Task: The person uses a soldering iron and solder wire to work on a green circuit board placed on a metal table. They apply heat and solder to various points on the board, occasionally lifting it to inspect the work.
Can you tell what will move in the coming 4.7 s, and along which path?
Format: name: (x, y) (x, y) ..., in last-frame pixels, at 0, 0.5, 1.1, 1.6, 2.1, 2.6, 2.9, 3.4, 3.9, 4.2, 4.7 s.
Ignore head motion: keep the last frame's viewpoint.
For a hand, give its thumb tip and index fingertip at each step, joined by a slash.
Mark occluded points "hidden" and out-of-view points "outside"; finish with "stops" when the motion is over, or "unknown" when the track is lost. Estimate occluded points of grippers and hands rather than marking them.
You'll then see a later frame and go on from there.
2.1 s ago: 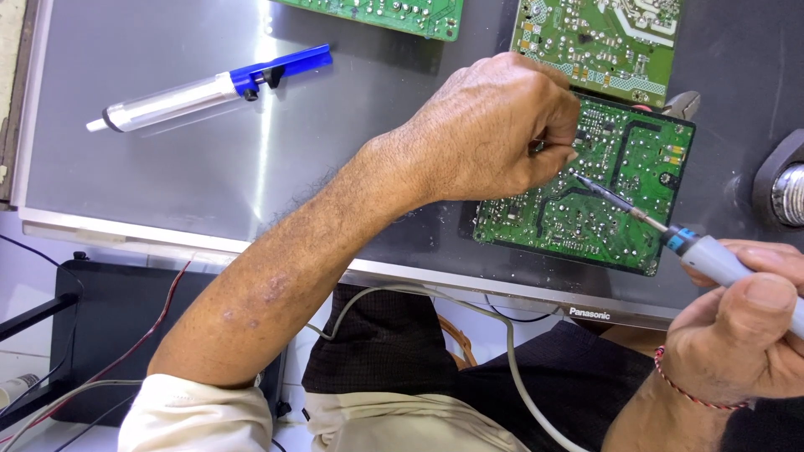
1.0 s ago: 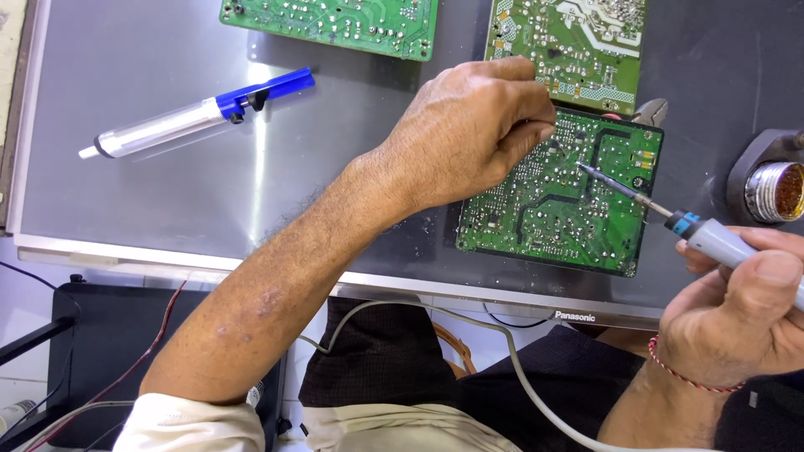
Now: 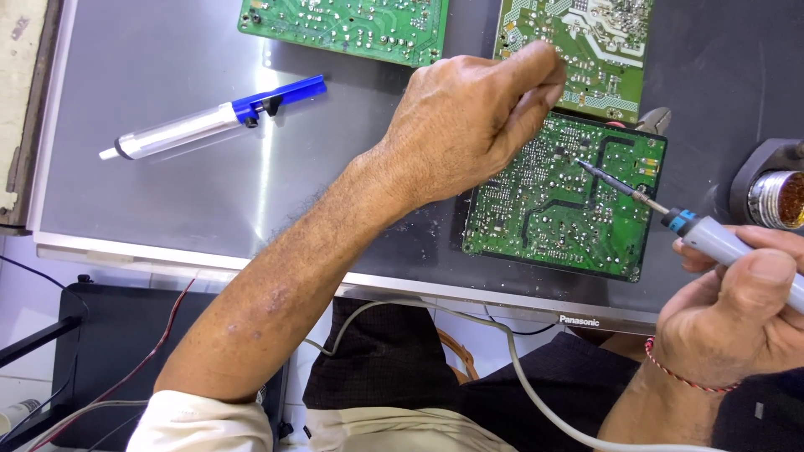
soldering iron with gray and blue handle: (681, 221) (647, 237) (670, 176) (644, 162) (638, 162) (634, 165) (636, 164) (636, 164) (704, 187) (746, 279) (681, 310)
thin solder wire: (562, 83) (520, 66) (538, 103) (541, 109) (539, 111) (538, 112) (539, 112) (540, 112) (548, 105) (548, 142) (532, 194)
left hand: (550, 90)/(548, 90) (517, 64)/(498, 72) (525, 100)/(521, 108) (527, 99)/(520, 107) (529, 103)/(524, 107) (532, 104)/(522, 107) (533, 102)/(523, 106) (532, 104)/(525, 109) (536, 92)/(527, 102) (524, 136)/(510, 151) (518, 187)/(521, 193)
right hand: (771, 252)/(737, 243) (738, 276)/(709, 260) (756, 190)/(735, 184) (728, 176)/(704, 174) (724, 173)/(699, 173) (718, 175)/(698, 173) (718, 174)/(698, 174) (717, 176)/(700, 174) (764, 229)/(728, 211) (800, 344)/(731, 304) (770, 358)/(731, 328)

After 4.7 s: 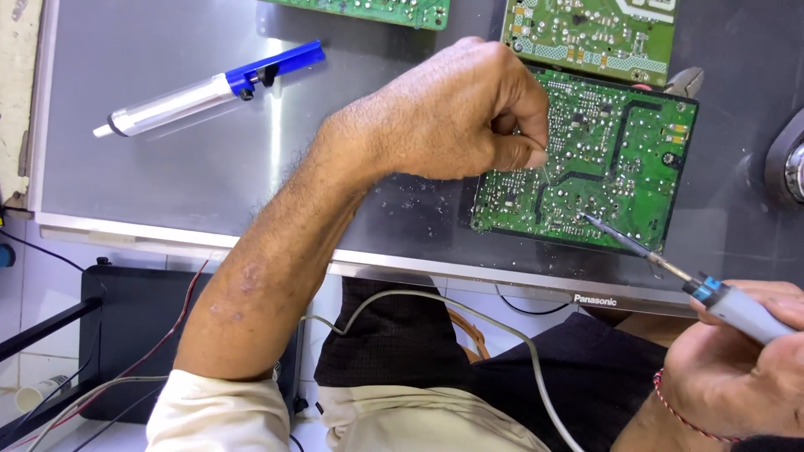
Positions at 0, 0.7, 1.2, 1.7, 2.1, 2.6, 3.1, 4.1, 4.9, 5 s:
soldering iron with gray and blue handle: (706, 290) (688, 268) (668, 240) (651, 236) (648, 235) (640, 231) (646, 234) (653, 235) (648, 234) (644, 235)
thin solder wire: (545, 167) (547, 163) (537, 148) (535, 156) (534, 160) (532, 164) stops
left hand: (530, 160)/(533, 165) (515, 147)/(518, 164) (501, 134)/(499, 146) (498, 139)/(498, 150) (496, 139)/(492, 145) (495, 142)/(498, 147) (495, 141)/(494, 147) (494, 142)/(497, 150) stops
right hand: outside/(761, 309) (785, 326)/(748, 301) (756, 280)/(725, 279) (741, 273)/(715, 262) (733, 272)/(711, 261) (719, 268)/(706, 258) (728, 273)/(709, 260) (739, 277)/(716, 260) (731, 274)/(712, 261) (726, 271)/(710, 260)

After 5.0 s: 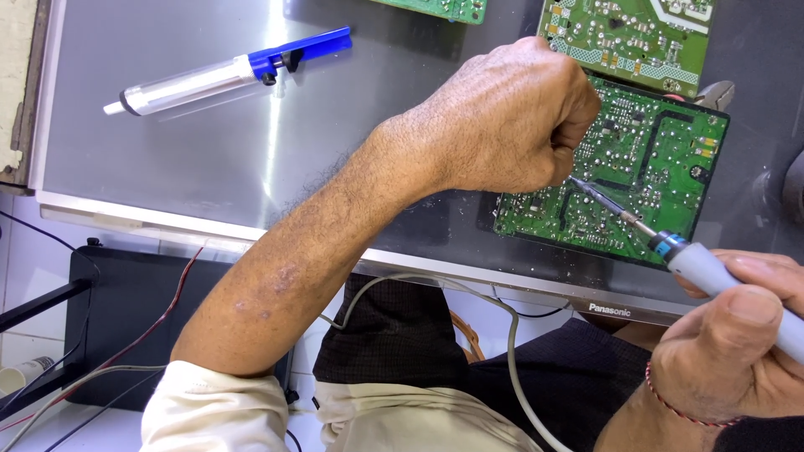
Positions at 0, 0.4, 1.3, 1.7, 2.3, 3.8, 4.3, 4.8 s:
soldering iron with gray and blue handle: (668, 247) (670, 247) (672, 246) (685, 215) (716, 196) (714, 204) (724, 208) (709, 208)
right hand: (756, 290)/(733, 277) (756, 292)/(736, 279) (759, 288)/(734, 277) (795, 231)/(747, 233) (792, 203)/(794, 189) outside/(799, 196) outside/(799, 211) outside/(789, 207)

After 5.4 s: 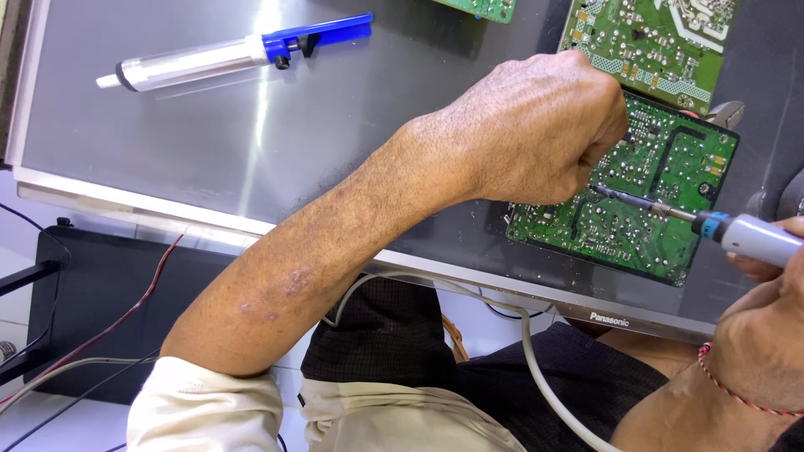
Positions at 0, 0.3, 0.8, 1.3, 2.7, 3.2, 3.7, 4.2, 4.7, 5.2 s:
soldering iron with gray and blue handle: (711, 225) (708, 227) (706, 226) (716, 231) hidden outside outside (741, 304) (742, 306) (734, 298)
thin solder wire: (588, 183) (589, 185) (588, 184) (588, 175) (636, 30) (615, 40) (613, 61) (624, 145) (625, 176) (621, 171)
left hand: (550, 145)/(554, 165) (553, 150)/(552, 161) (552, 149)/(555, 163) (551, 146)/(558, 156) (627, 18)/(613, 40) (611, 30)/(598, 49) (589, 54)/(598, 71) (590, 130)/(577, 154) (594, 159)/(599, 183) (580, 155)/(582, 177)

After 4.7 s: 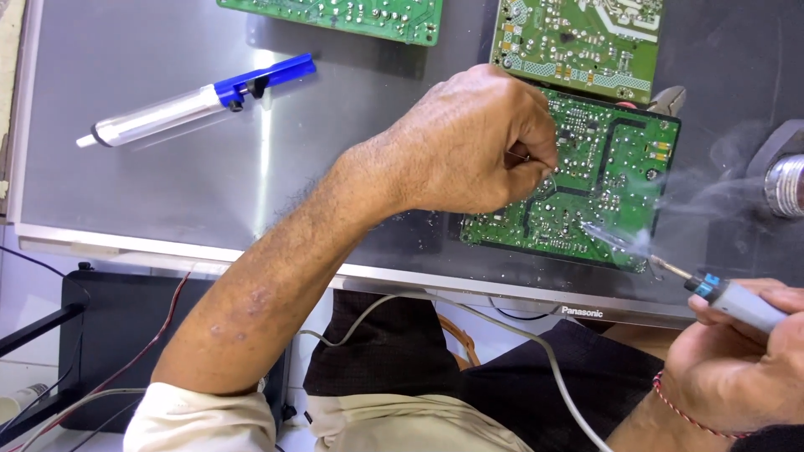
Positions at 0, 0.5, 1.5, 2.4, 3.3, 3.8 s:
soldering iron with gray and blue handle: (708, 288) (700, 280) (692, 274) (708, 282) (673, 285) (665, 284)
thin solder wire: (553, 175) (548, 171) (546, 169) (548, 175) (556, 197) (555, 198)
left hand: (523, 161)/(531, 184) (510, 160)/(514, 179) (506, 156)/(508, 175) (513, 161)/(501, 180) (520, 178)/(519, 195) (523, 179)/(522, 194)
right hand: (795, 315)/(760, 303) (787, 309)/(753, 294) (779, 302)/(750, 285) (789, 319)/(757, 295) (764, 335)/(734, 313) (758, 336)/(724, 313)

